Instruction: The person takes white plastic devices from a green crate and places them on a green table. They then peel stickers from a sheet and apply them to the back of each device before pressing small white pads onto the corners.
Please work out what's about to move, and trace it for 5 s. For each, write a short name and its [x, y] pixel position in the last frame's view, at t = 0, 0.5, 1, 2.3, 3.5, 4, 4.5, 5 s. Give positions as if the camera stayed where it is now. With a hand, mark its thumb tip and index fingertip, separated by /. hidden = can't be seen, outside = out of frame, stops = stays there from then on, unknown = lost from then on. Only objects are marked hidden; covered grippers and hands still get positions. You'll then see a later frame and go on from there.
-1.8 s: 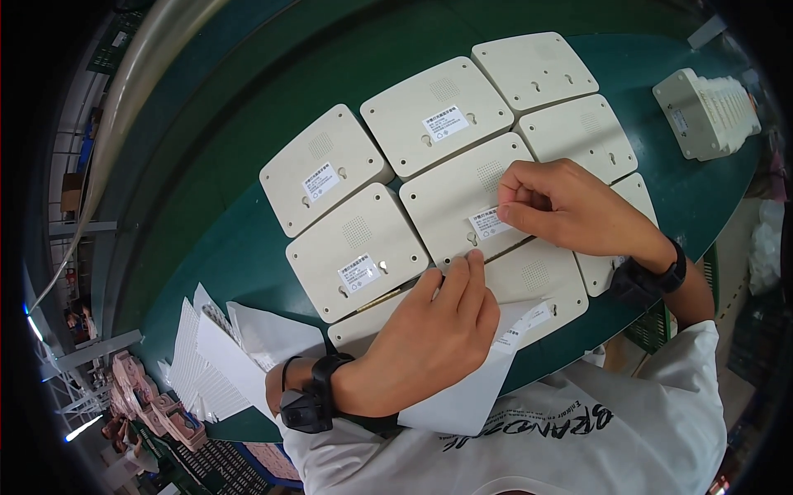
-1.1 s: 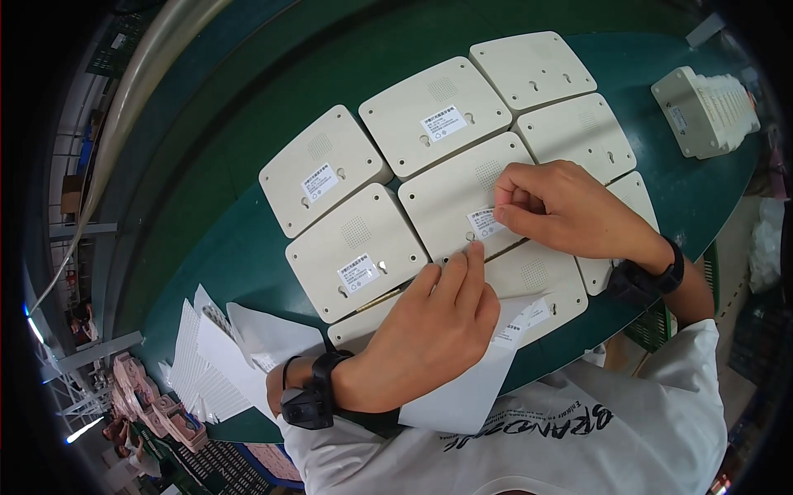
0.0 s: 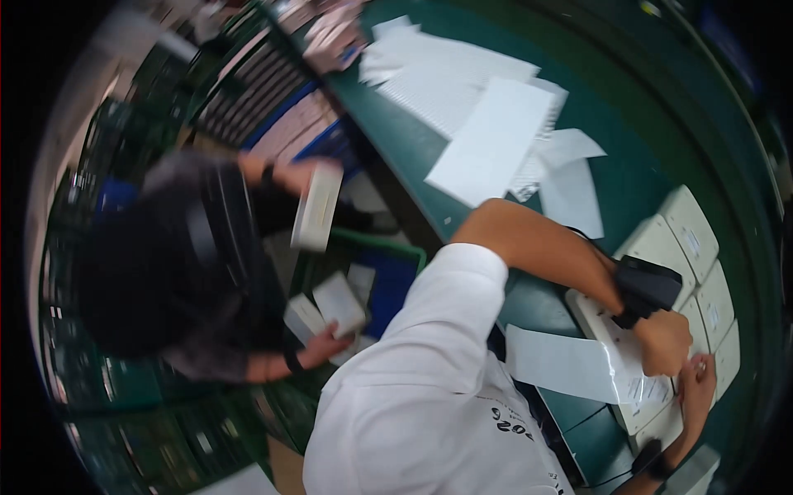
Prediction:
long backing sheet with printed labels: [589, 368] [647, 406] [629, 381] [618, 394] [610, 399] [611, 398] [613, 396] [635, 391]
empty glossy backing sheet: [570, 183] [570, 183] hidden [439, 170] [541, 138] [556, 171] [556, 190] [556, 190]
left hand: [654, 366]/[652, 361] [682, 363]/[668, 365] [638, 370]/[646, 352] [460, 179]/[445, 165] [577, 172]/[578, 145] [582, 178]/[583, 155] [589, 262]/[596, 233] [640, 397]/[651, 381]
right hand: [687, 363]/[689, 364] [677, 400]/[685, 373] [640, 417]/[651, 408] [642, 405]/[646, 405] [632, 409]/[638, 407] [632, 406]/[637, 406] [633, 409]/[639, 409] [644, 414]/[655, 410]

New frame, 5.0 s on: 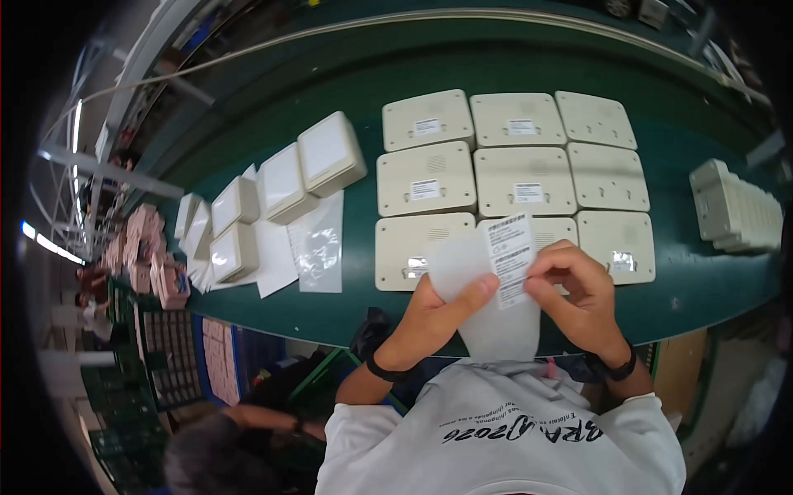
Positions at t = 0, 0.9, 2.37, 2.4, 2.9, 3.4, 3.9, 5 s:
long backing sheet with printed labels: [492, 287] [515, 282] [526, 301] [526, 302] [546, 300] [532, 277] [551, 236] [556, 235]
printed label sticker: [513, 291] [532, 278] [627, 258] [640, 240] [550, 62] [579, 94] [602, 124] [588, 127]
printed label sticker: [511, 261] [531, 253] [543, 284] [545, 286] [589, 264] [581, 239] [593, 194] [592, 193]
left hand: [494, 288]/[507, 257] [505, 254]/[512, 237] [518, 262]/[533, 246] [521, 263]/[538, 250] [578, 249]/[589, 234] [570, 228]/[579, 217] [563, 178]/[589, 152] [554, 182]/[583, 153]
right hand: [535, 285]/[540, 270] [558, 288]/[564, 276] [606, 265]/[623, 246] [627, 252]/[641, 238] [548, 124]/[557, 78] [549, 95]/[552, 67] [608, 116]/[610, 118] [601, 126]/[598, 114]

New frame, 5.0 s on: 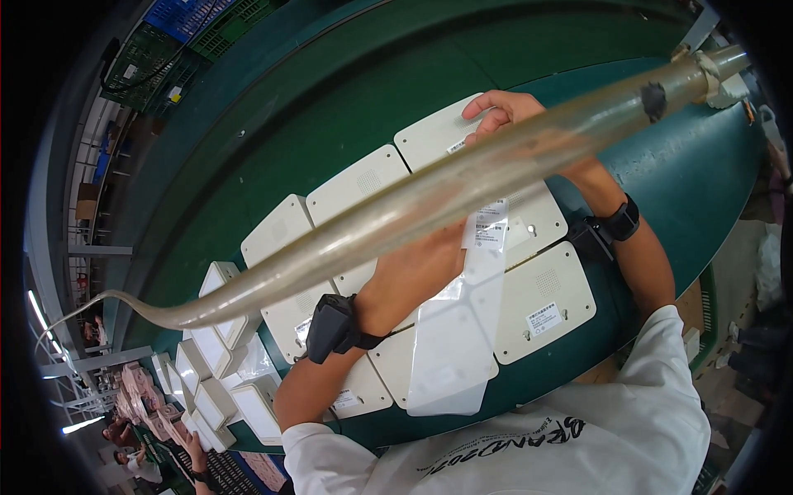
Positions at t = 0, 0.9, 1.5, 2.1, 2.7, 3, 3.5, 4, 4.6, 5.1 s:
long backing sheet with printed labels: [460, 309] [459, 310] [461, 309] [463, 306] [485, 269] [485, 259] [496, 260] [495, 271] stops
printed label sticker: [489, 235] [490, 238] [490, 236] [486, 229] [450, 191] [445, 185] [454, 183] [461, 188] hidden hidden
left hand: [441, 241]/[460, 192] [440, 242]/[459, 194] [440, 243]/[460, 195] [451, 227]/[460, 187] [406, 179]/[422, 165] [401, 176]/[423, 163] [406, 173]/[426, 160] [427, 180]/[441, 159] [421, 175]/[440, 163] [403, 169]/[433, 160]
right hand: [473, 141]/[468, 119] [470, 144]/[469, 127] [471, 144]/[467, 126] [474, 128]/[478, 107] [467, 176]/[470, 154] [466, 175]/[470, 151] [479, 179]/[482, 163] [497, 190]/[493, 171] [485, 191]/[487, 184] [468, 244]/[471, 237]

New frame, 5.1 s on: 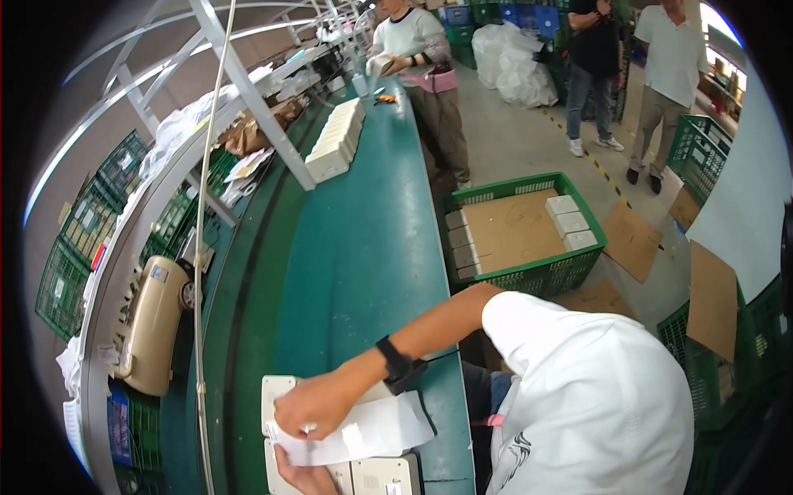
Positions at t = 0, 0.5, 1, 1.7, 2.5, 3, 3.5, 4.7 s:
long backing sheet with printed labels: [356, 433] [404, 445] [408, 434] [405, 433] [404, 433] [406, 433] [408, 433] [454, 463]
printed label sticker: hidden [291, 386] [326, 414] [327, 415] [328, 415] [328, 415] [333, 411] [326, 420]
left hand: [274, 442]/[283, 426] [343, 428]/[334, 420] [367, 429]/[354, 430] stops
right hand: [314, 439]/[310, 436] [297, 380]/[296, 372] [326, 408]/[319, 398] [328, 411]/[321, 401] [330, 411]/[323, 401] [331, 410]/[324, 400] [327, 400]/[317, 379] [348, 412]/[337, 396]

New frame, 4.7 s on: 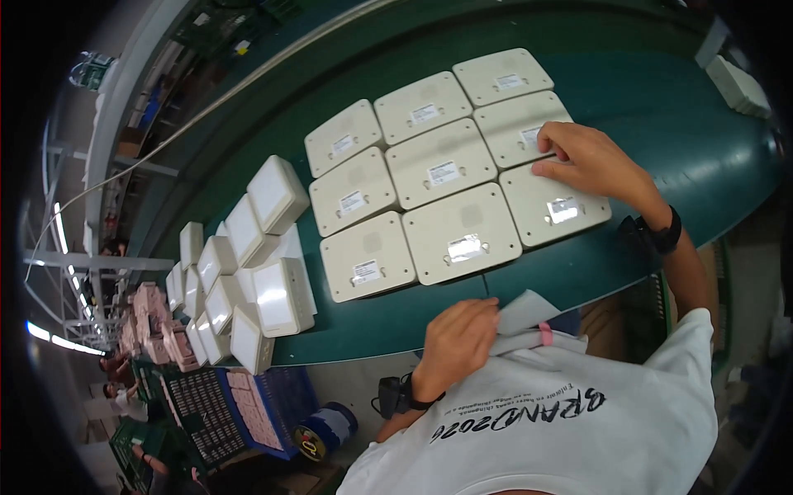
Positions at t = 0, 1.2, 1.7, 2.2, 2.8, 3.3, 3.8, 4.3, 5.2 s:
long backing sheet with printed labels: [523, 312] [316, 247] [315, 267] stops
sheet of small white pads: hidden [248, 282] [248, 282] [248, 282] [248, 282] [255, 265] [246, 271] [234, 268] [121, 296]
left hand: [491, 318]/[489, 313] [297, 185]/[294, 174] [343, 292]/[336, 273] [287, 335]/[268, 331] [253, 325]/[233, 325] [229, 235]/[217, 230] [212, 242]/[202, 239] [211, 244]/[202, 241] [198, 239]/[200, 227]
right hand: [546, 162]/[558, 143] [585, 186]/[589, 177] [595, 181]/[599, 175] [546, 166]/[545, 154] [234, 229]/[232, 218] [248, 227]/[248, 216] [234, 233]/[233, 225] [217, 222]/[217, 214] [89, 207]/[94, 180]

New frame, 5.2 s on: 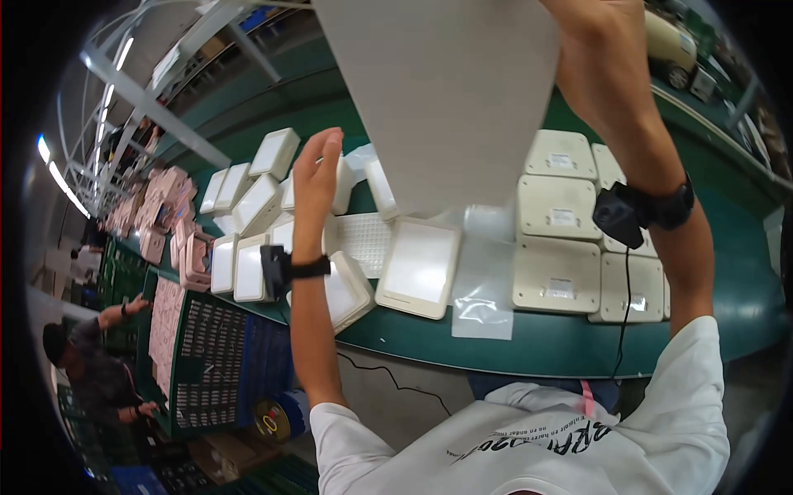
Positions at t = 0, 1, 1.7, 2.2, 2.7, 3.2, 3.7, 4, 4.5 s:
sheet of small white pads: [446, 87] [616, 370] [585, 370] [584, 369] [584, 381] [565, 381] [556, 375] [539, 370] [549, 369]
small round white pad: hidden hidden hidden hidden hidden hidden [587, 353] [541, 279] [535, 291]
left hand: [340, 146]/[344, 135] [619, 386]/[621, 354] [598, 365]/[598, 340] [592, 365]/[585, 347] [594, 369]/[593, 354] [587, 369]/[589, 353] [561, 365]/[559, 347] [529, 361]/[523, 342] [528, 361]/[522, 339]
right hand: outside [644, 380]/[665, 344] [618, 365]/[626, 354] [623, 358]/[627, 354] [627, 365]/[636, 345] [604, 360]/[608, 348] [587, 349]/[592, 334] [544, 295]/[545, 276] [533, 295]/[533, 284]

